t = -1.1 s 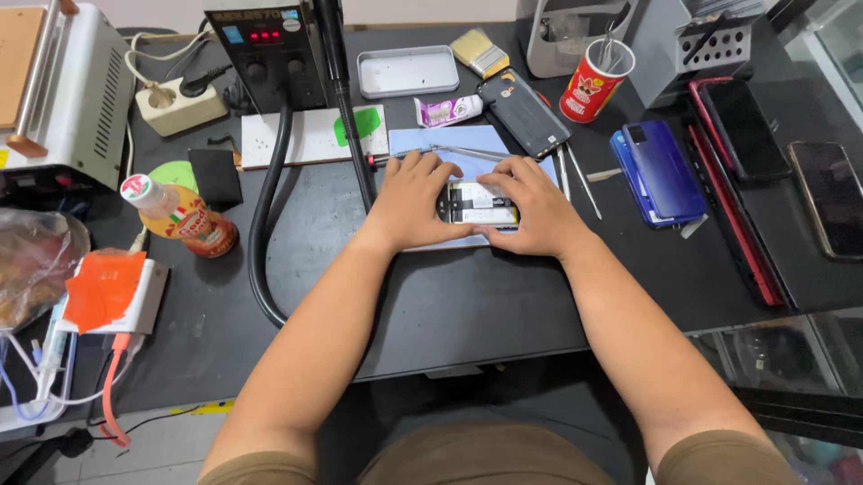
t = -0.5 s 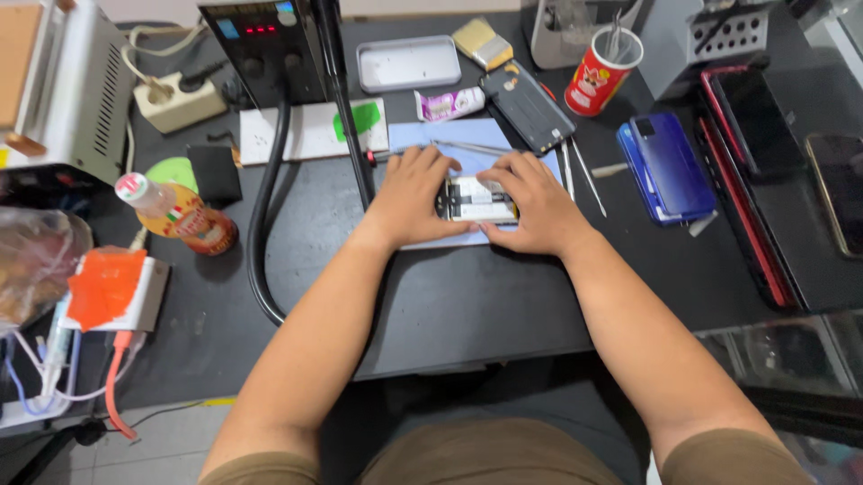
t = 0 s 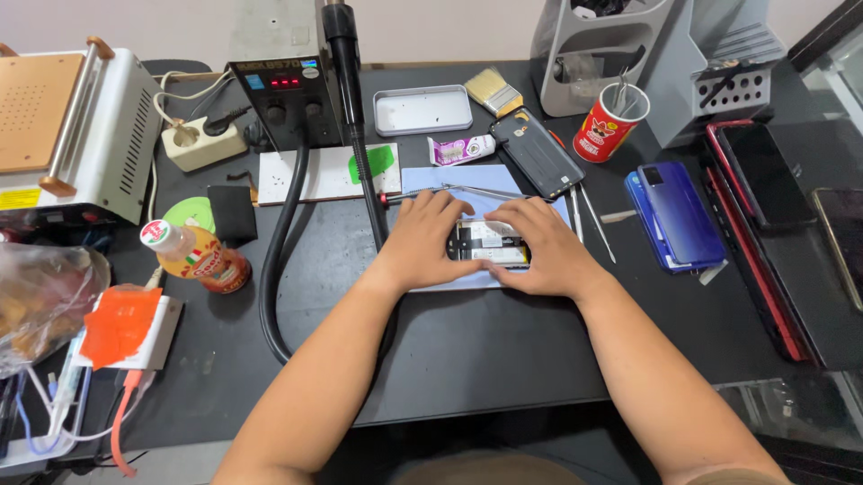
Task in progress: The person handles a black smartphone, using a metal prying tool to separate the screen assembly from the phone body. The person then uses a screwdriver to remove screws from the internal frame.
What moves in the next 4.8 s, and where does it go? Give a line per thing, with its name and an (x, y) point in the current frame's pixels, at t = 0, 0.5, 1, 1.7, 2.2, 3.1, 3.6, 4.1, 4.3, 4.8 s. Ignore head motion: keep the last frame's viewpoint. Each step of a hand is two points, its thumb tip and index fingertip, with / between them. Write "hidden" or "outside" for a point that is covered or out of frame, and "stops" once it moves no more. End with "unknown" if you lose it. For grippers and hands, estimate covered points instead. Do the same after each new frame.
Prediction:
small screwdriver with red cap: (411, 194) (411, 194) (424, 191) (453, 201) (465, 206) (469, 206) (469, 205) (469, 206) (469, 205) (478, 213)
left hand: (481, 261)/(467, 213) (407, 203)/(415, 182) (421, 205)/(435, 187) (441, 215)/(458, 195) (450, 216)/(465, 200) (454, 218)/(471, 205) (460, 217)/(474, 199) (467, 217)/(473, 199) (467, 217)/(473, 199) (464, 229)/(487, 205)
right hand: (490, 269)/(490, 219) (493, 274)/(491, 220) (492, 275)/(489, 226) (506, 219)/(514, 211) (506, 224)/(509, 218) (512, 218)/(516, 216) (508, 220)/(514, 215) (512, 217)/(515, 212) (513, 215)/(517, 210) (504, 227)/(510, 213)

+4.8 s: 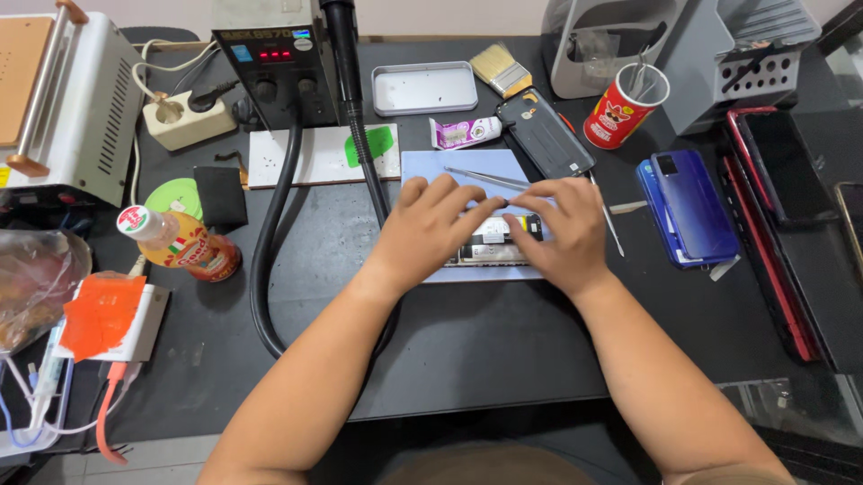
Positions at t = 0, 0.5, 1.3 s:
small screwdriver with red cap: (485, 203) (485, 214) (477, 173)
left hand: (469, 219)/(495, 195) (485, 225)/(481, 190) (451, 232)/(434, 205)
right hand: (512, 218)/(520, 204) (495, 218)/(497, 198) (469, 194)/(496, 146)

